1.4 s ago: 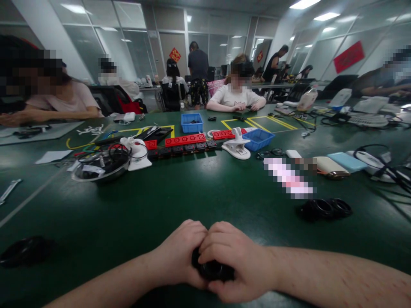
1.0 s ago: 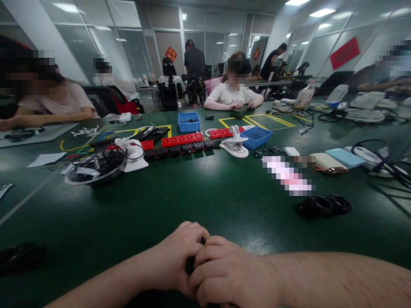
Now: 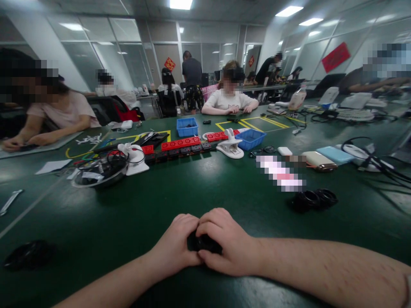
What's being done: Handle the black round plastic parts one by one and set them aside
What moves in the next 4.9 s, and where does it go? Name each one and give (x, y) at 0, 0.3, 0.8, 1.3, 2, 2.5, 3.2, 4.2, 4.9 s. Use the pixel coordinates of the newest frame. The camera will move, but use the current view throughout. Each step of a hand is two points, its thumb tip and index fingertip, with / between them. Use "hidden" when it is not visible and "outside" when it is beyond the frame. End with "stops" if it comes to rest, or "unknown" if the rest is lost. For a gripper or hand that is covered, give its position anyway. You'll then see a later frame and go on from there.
black round plastic part: (204, 243) (203, 251) (204, 243) (201, 240) (202, 263) (200, 246) (201, 247) (203, 247) (205, 247)
left hand: (205, 254)/(203, 240) (199, 269)/(209, 230) (196, 253)/(219, 238) (209, 252)/(195, 238) (196, 278)/(218, 267) (207, 273)/(200, 235) (198, 261)/(208, 241) (202, 258)/(201, 243) (192, 257)/(217, 255)
right hand: (203, 254)/(199, 241) (210, 268)/(195, 252) (218, 259)/(200, 234) (197, 266)/(205, 234) (213, 294)/(204, 260) (199, 281)/(196, 236) (194, 275)/(199, 243) (198, 275)/(201, 240) (207, 268)/(201, 246)

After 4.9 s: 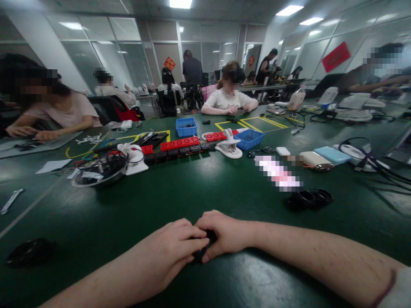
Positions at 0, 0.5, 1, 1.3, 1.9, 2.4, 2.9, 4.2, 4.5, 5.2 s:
black round plastic part: (202, 245) (199, 244) (201, 245) (199, 244) (198, 248) (196, 249) (197, 252) stops
left hand: (188, 254)/(213, 252) (195, 259)/(201, 237) (189, 257)/(211, 249) (193, 255)/(203, 241) (184, 256)/(211, 253) (197, 261)/(194, 248) (180, 269)/(214, 268) (202, 263)/(202, 245) (203, 291)/(211, 232) (196, 258)/(201, 245)
right hand: (203, 265)/(198, 244) (194, 271)/(194, 237) (202, 263)/(198, 242) (196, 267)/(200, 239) (200, 268)/(193, 245) (193, 273)/(197, 242) (200, 277)/(195, 247) (194, 277)/(197, 243) (199, 280)/(184, 240) (190, 281)/(198, 242)

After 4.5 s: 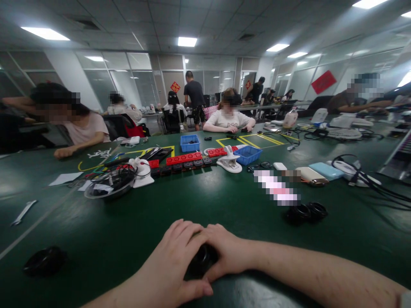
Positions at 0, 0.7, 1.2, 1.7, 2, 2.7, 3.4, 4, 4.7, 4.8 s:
black round plastic part: (202, 259) (203, 260) (205, 258) (204, 261) (209, 261) (204, 261) (206, 263) (208, 270) (205, 264) (205, 264)
left hand: (208, 293)/(215, 239) (200, 266)/(205, 253) (190, 267)/(218, 262) (203, 273)/(205, 253) (194, 269)/(224, 265) (205, 270)/(207, 257) (193, 273)/(215, 260) (200, 281)/(219, 261) (206, 281)/(207, 258) (207, 280)/(203, 260)
right hand: (204, 287)/(190, 248) (195, 289)/(202, 252) (206, 286)/(199, 256) (200, 294)/(201, 252) (212, 287)/(197, 258) (197, 293)/(205, 254) (209, 290)/(201, 258) outside/(206, 259) (206, 295)/(206, 256) (205, 295)/(206, 255)

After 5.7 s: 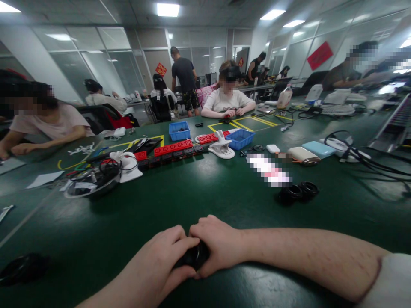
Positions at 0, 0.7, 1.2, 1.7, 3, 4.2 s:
left hand: (185, 268)/(200, 249) (181, 268)/(210, 267) (193, 260)/(199, 250) (177, 277)/(209, 263) (182, 268)/(210, 258) (187, 264)/(204, 253)
right hand: (196, 280)/(195, 246) (203, 275)/(193, 252) (195, 281)/(197, 249) (205, 287)/(194, 252) (203, 278)/(197, 252) (189, 281)/(194, 247)

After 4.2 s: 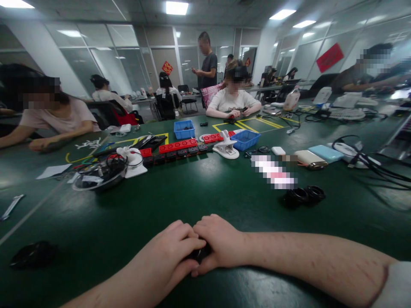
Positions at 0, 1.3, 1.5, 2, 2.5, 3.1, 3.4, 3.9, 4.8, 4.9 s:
black round plastic part: (199, 252) (194, 250) (198, 252) (196, 248) (193, 253) (192, 254) (192, 257) (187, 258) (191, 244) (189, 244)
left hand: (191, 260)/(208, 251) (195, 266)/(200, 240) (182, 265)/(210, 261) (193, 264)/(202, 245) (193, 281)/(206, 240) (181, 272)/(201, 261) (183, 280)/(198, 253) (188, 292)/(192, 248) (191, 260)/(183, 241) (192, 260)/(181, 242)
right hand: (192, 278)/(198, 245) (196, 283)/(187, 241) (202, 273)/(196, 250) (197, 272)/(195, 244) (197, 280)/(183, 243) (197, 279)/(197, 251) (188, 289)/(183, 251) (182, 284)/(182, 244) (187, 264)/(190, 241) (185, 265)/(189, 240)

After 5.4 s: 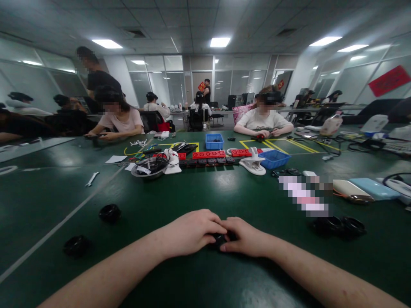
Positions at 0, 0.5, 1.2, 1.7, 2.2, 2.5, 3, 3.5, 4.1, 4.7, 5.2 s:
left hand: (215, 241)/(233, 239) (222, 241)/(221, 229) (214, 241)/(233, 231) (225, 241)/(215, 230) (216, 243)/(234, 233) (216, 245)/(230, 238) (220, 243)/(225, 217) (217, 243)/(222, 236) (219, 242)/(228, 234) (219, 242)/(219, 232) (221, 238)/(229, 233)
right hand: (221, 251)/(218, 239) (216, 250)/(220, 234) (222, 252)/(218, 241) (212, 252)/(221, 236) (222, 257)/(214, 231) (218, 257)/(218, 237) (213, 260)/(217, 233) (215, 256)/(216, 235) (215, 256)/(213, 232) (214, 253)/(216, 234) (218, 256)/(214, 231)

